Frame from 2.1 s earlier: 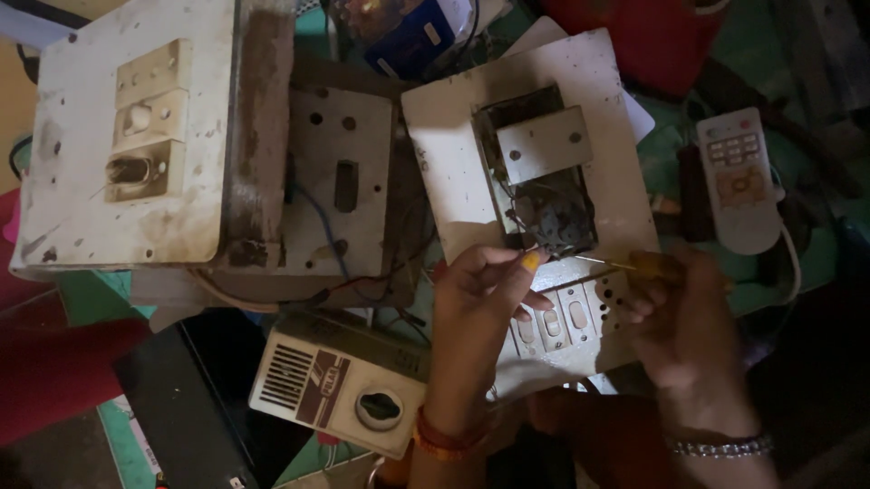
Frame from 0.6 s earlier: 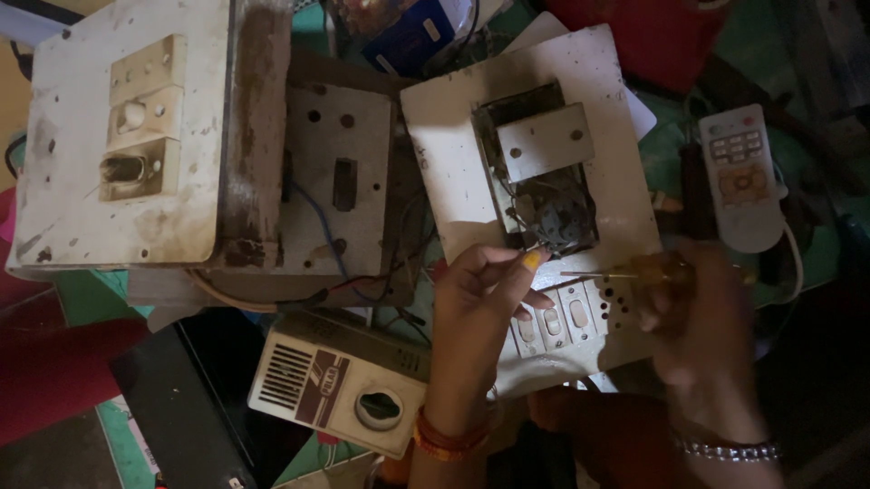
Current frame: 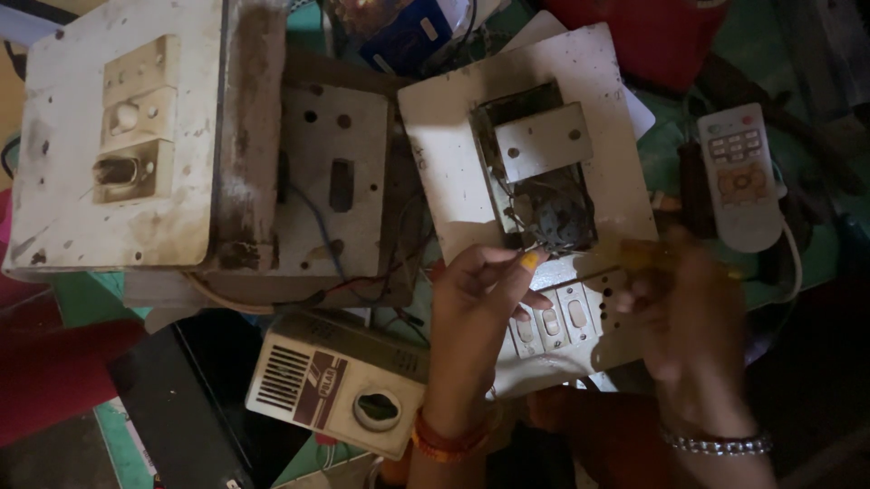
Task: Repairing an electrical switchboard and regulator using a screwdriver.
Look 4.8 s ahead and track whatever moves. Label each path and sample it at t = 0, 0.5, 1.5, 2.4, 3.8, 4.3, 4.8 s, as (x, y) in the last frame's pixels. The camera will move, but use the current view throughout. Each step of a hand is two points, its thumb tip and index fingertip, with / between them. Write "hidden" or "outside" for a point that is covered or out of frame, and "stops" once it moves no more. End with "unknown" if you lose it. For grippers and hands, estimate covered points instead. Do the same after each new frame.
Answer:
yellow-handled screwdriver: (652, 257) (654, 266) (666, 291) (621, 318) (604, 286) (601, 285) (599, 281)
left hand: (528, 260)/(531, 259) (527, 261)/(526, 260) (534, 272)/(536, 273) (542, 274)/(536, 276) (507, 250)/(549, 253) stops
right hand: (687, 233)/(659, 235) (692, 245)/(667, 242) (652, 285)/(636, 293) (570, 294)/(572, 270) (571, 270)/(577, 247) (566, 270)/(572, 249) (562, 266)/(570, 243)

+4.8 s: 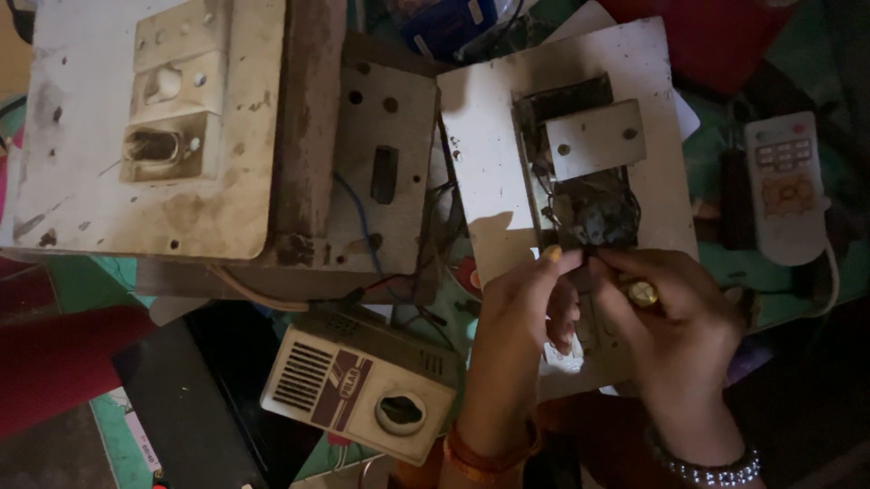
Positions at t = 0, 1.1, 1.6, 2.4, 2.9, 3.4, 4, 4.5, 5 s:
yellow-handled screwdriver: (640, 292) (635, 290) (639, 300) (659, 299) (743, 297) (713, 323) (690, 328) (673, 298) (669, 287)
left hand: (551, 254)/(589, 264) (546, 257)/(587, 267) (547, 257)/(584, 257) (545, 255)/(585, 257) (546, 253)/(584, 257) (552, 257)/(569, 280) (545, 258)/(559, 300) (541, 262)/(563, 298) (535, 255)/(574, 274)
right hand: (598, 274)/(610, 250) (597, 278)/(609, 250) (603, 277)/(614, 253) (615, 282)/(629, 260) (733, 298)/(738, 299) (721, 338)/(740, 288) (666, 324)/(722, 280) (638, 301)/(702, 248) (701, 324)/(725, 270)

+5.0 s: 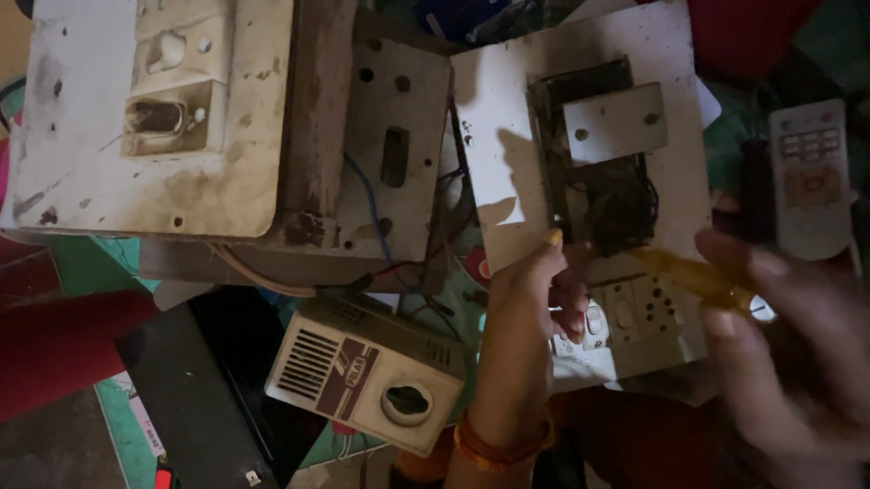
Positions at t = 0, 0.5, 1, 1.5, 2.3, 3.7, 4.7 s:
yellow-handled screwdriver: (691, 277) (688, 283) (689, 297) (681, 281) (688, 270) (699, 271) (699, 260)
left hand: (550, 242)/(589, 263) (560, 246)/(576, 287) (554, 249)/(574, 289) (551, 233)/(590, 258) (556, 241)/(572, 278) stops
right hand: (724, 316)/(753, 260) (699, 338)/(755, 286) (694, 322)/(707, 290) (718, 338)/(738, 277) (724, 327)/(759, 250) (716, 325)/(734, 260) (739, 295)/(757, 235)

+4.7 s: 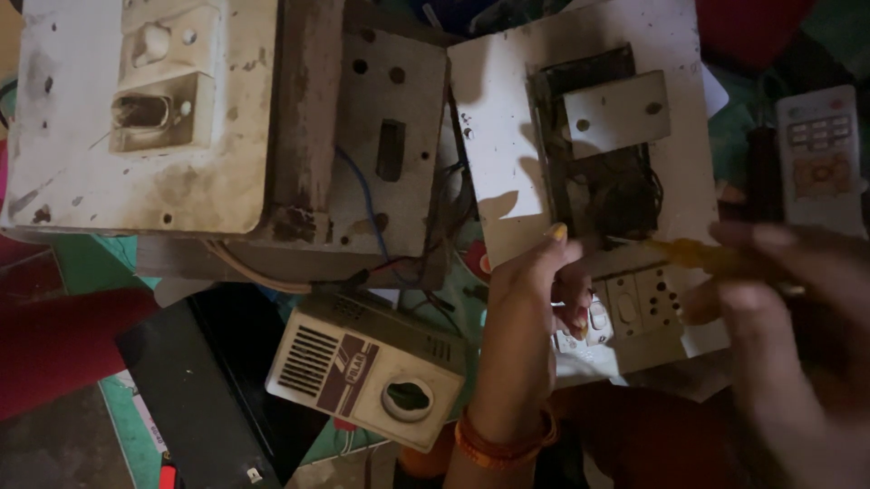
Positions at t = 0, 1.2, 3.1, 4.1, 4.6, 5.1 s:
yellow-handled screwdriver: (707, 258) (709, 273) (729, 274) (725, 283) (710, 291) (704, 285)
left hand: (562, 241)/(579, 279) (559, 232)/(576, 288) (560, 241)/(608, 242) (560, 238)/(602, 248) (563, 244)/(579, 284) (568, 246)/(579, 286)
right hand: (749, 295)/(769, 233) (748, 317)/(750, 244) (833, 282)/(817, 245) (785, 302)/(763, 285) (747, 333)/(761, 268) (737, 332)/(760, 282)

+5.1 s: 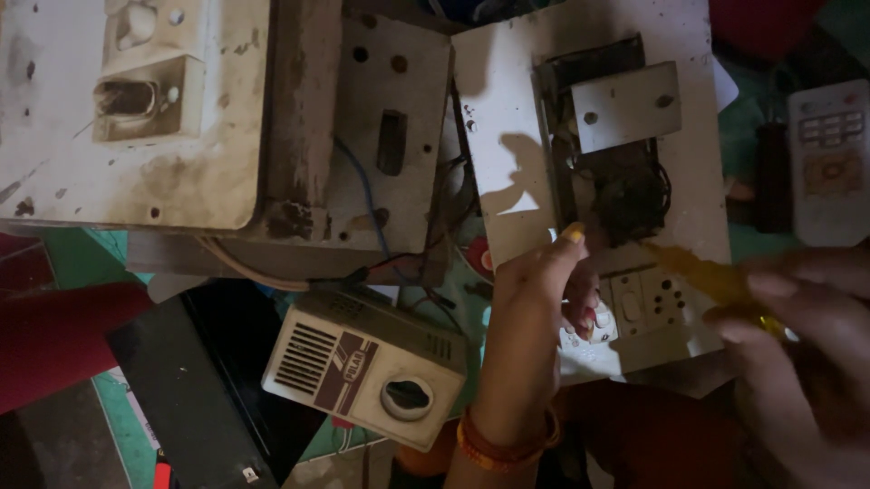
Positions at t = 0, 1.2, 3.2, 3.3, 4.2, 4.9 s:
yellow-handled screwdriver: (710, 278) (718, 281) hidden hidden (727, 263) (737, 265)
left hand: (572, 239)/(582, 280) (573, 235)/(581, 286) (560, 235)/(574, 267) (557, 236)/(575, 270) (583, 236)/(600, 256) (596, 241)/(618, 272)

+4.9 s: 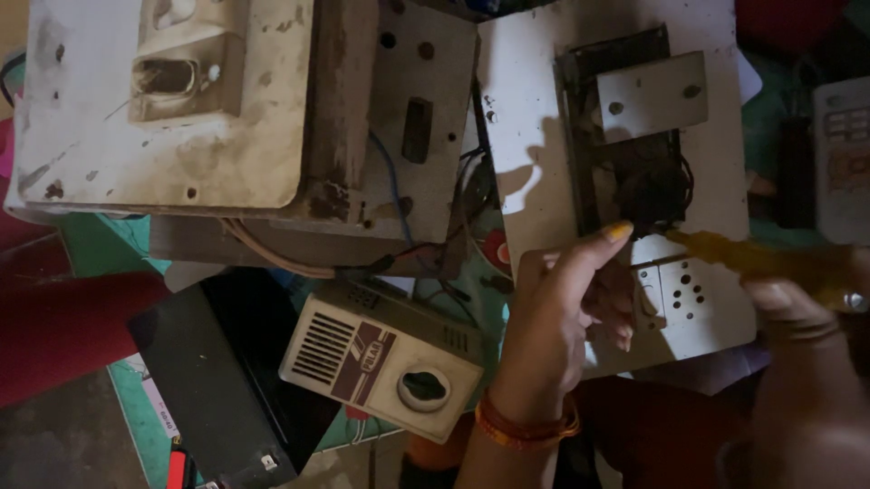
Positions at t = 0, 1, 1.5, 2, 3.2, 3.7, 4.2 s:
yellow-handled screwdriver: (748, 259) (746, 252) (756, 253) hidden (837, 282) (827, 282) (829, 276)
left hand: (608, 233)/(629, 264) (610, 228)/(625, 272) (617, 227)/(632, 271) (612, 211)/(624, 235) (623, 243)/(614, 238) (620, 245)/(611, 240) (619, 246)/(607, 233)
right hand: (753, 293)/(759, 283) (764, 279)/(756, 280) (775, 273)/(806, 263) unknown

